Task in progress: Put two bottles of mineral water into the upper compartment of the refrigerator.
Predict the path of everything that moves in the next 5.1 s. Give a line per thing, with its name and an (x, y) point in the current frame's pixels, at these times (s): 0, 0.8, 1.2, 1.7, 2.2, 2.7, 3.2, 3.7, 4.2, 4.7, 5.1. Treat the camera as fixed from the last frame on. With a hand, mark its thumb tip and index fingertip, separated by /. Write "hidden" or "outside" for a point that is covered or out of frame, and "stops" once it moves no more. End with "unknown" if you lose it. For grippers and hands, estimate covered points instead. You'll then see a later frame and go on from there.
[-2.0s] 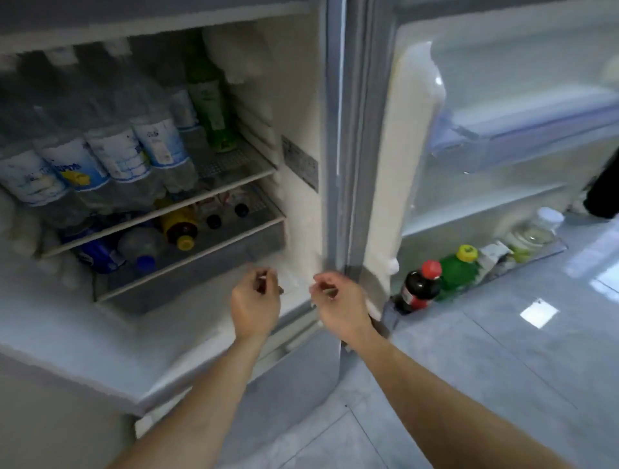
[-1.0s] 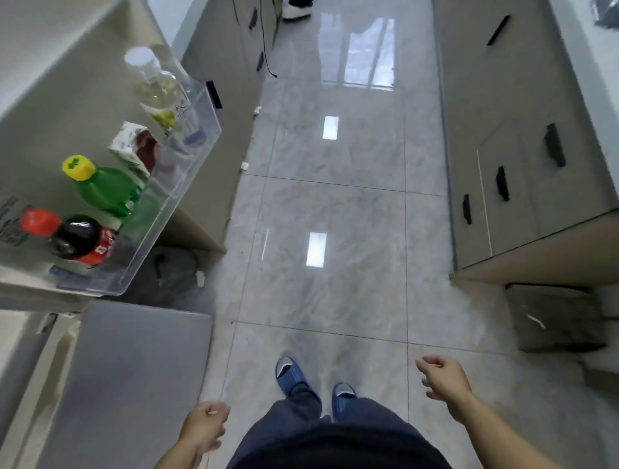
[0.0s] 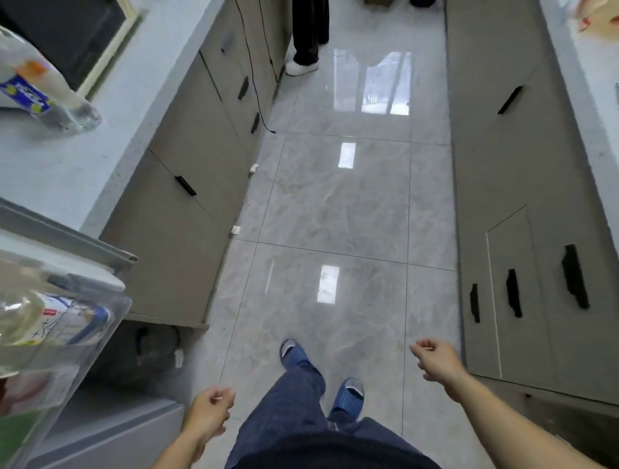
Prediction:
water bottle with blue lemon label: hidden outside outside outside outside outside outside outside outside (34, 149) (37, 156)
left hand: (231, 395)/(231, 403) (220, 255)/(224, 258) (220, 231)/(224, 234) (248, 255)/(251, 256) (158, 222)/(161, 221) outside outside outside outside outside outside
right hand: (412, 346)/(414, 351) (349, 203)/(353, 207) (330, 158)/(335, 159) (269, 147)/(272, 149) (163, 152)/(166, 155) outside outside outside outside outside outside

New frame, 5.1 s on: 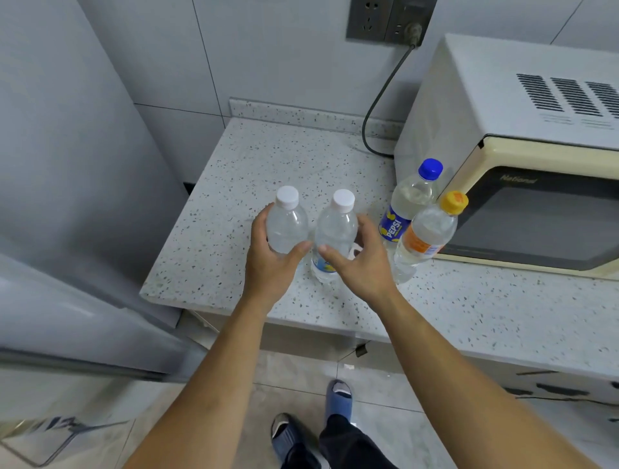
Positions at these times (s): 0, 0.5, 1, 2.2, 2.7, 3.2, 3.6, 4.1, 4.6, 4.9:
water bottle with pale lemon label: (287, 227) (276, 246) (239, 403) outside outside outside outside outside outside outside
water bottle with blue lemon label: (334, 237) (333, 240) (311, 347) outside outside outside outside outside outside outside
left hand: (309, 242)/(277, 205) (307, 263)/(278, 236) (280, 438)/(244, 400) outside outside outside outside outside outside outside
right hand: (319, 246)/(344, 215) (319, 258)/(346, 228) (306, 394)/(321, 347) outside outside outside outside outside outside outside

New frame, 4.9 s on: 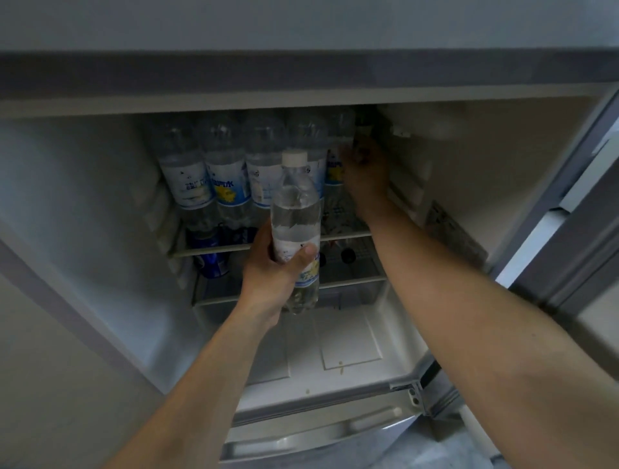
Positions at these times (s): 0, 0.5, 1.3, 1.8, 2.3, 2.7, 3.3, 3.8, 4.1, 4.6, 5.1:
water bottle with pale lemon label: (296, 234) (345, 189) (366, 164) stops
water bottle with light blue label: (310, 160) (310, 160) (310, 160) (307, 172) (307, 170) stops
left hand: (318, 245)/(292, 217) (358, 203)/(343, 174) (257, 204)/(253, 199) (270, 211)/(218, 186) (278, 200)/(213, 166) (271, 201)/(212, 166) (269, 213)/(184, 182) (268, 215)/(181, 184) (252, 213)/(182, 181) (267, 201)/(235, 196) (260, 201)/(231, 191)
right hand: (341, 148)/(347, 143) (323, 232)/(349, 191) (343, 185)/(375, 160) (295, 201)/(316, 188) (292, 196)/(321, 179) (289, 193)/(320, 176) (268, 212)/(320, 182) (267, 209)/(322, 180) (271, 207)/(319, 180) (286, 194)/(317, 180) (287, 198)/(322, 179)

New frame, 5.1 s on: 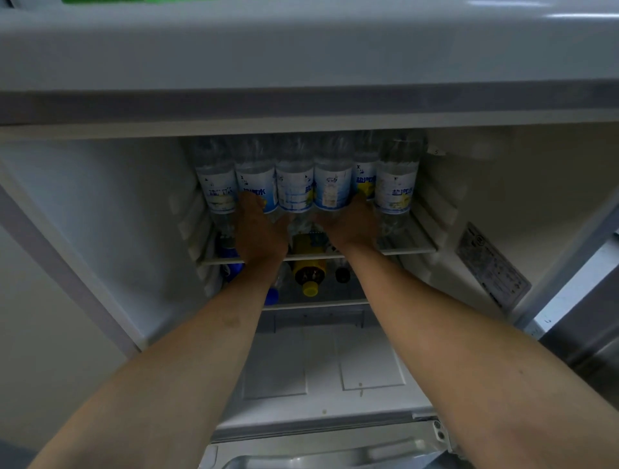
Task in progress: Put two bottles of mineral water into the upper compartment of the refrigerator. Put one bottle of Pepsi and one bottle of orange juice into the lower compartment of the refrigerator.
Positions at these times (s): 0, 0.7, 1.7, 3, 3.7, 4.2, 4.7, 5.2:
left hand: (287, 214)/(260, 204) (344, 205)/(332, 184) (287, 279)/(282, 261) outside outside outside outside outside
right hand: (315, 212)/(350, 194) (380, 198)/(409, 190) (378, 216)/(403, 197) outside unknown

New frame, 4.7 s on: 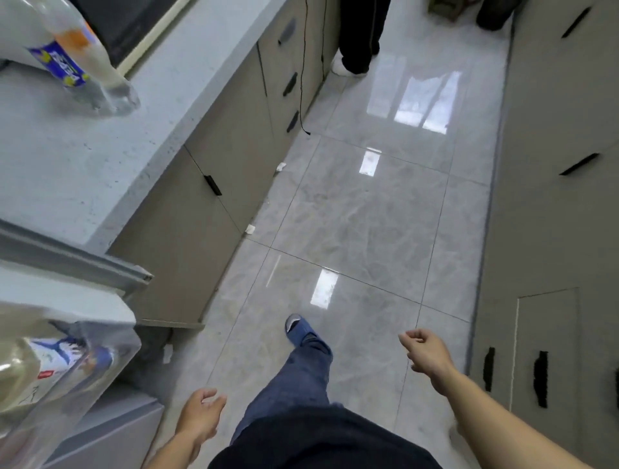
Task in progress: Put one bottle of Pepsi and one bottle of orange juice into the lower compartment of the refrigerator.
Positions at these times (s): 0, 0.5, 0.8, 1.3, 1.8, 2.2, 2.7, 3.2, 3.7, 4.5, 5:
Pepsi bottle with blue cap: (56, 60) (56, 60) (56, 60) (56, 60) (43, 55) (61, 59) (88, 122) (244, 242) (320, 383) outside outside
orange-label bottle with yellow cap: (85, 53) (85, 53) (85, 53) (85, 53) (91, 63) (115, 59) (136, 79) (209, 183) (251, 324) outside outside
left hand: (221, 399)/(215, 394) (213, 275)/(210, 275) (202, 242)/(196, 246) (96, 101)/(81, 103) (60, 48)/(27, 43) (79, 47)/(34, 41) (96, 86)/(71, 106) (217, 234)/(226, 226) (309, 399)/(298, 384) outside outside
right hand: (400, 335)/(404, 340) (363, 230)/(369, 234) (314, 180)/(319, 184) (149, 73)/(149, 65) (71, 60)/(78, 37) (89, 58)/(96, 40) (127, 75)/(122, 65) (214, 168)/(209, 179) (253, 331)/(242, 340) outside outside

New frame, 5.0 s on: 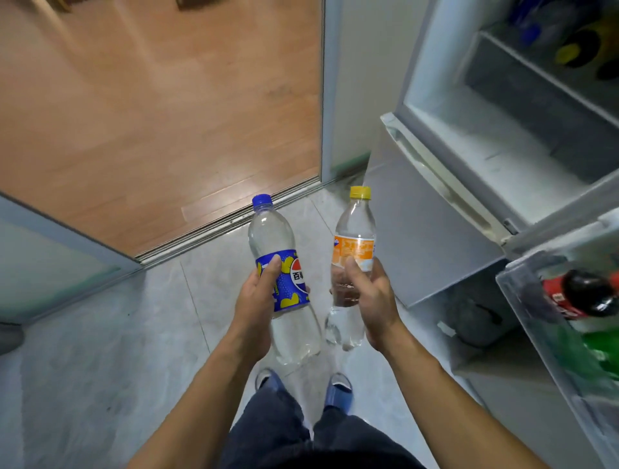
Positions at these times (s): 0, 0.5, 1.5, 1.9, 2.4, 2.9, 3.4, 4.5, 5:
Pepsi bottle with blue cap: (283, 281) (313, 154) outside outside outside outside outside outside outside
orange-label bottle with yellow cap: (352, 268) (378, 173) outside outside outside outside outside outside outside
left hand: (278, 258)/(291, 265) (322, 150)/(328, 162) outside outside outside outside outside outside (555, 47)/(568, 15)
right hand: (346, 259)/(343, 258) (377, 169)/(380, 175) outside outside outside outside outside outside (565, 104)/(574, 105)

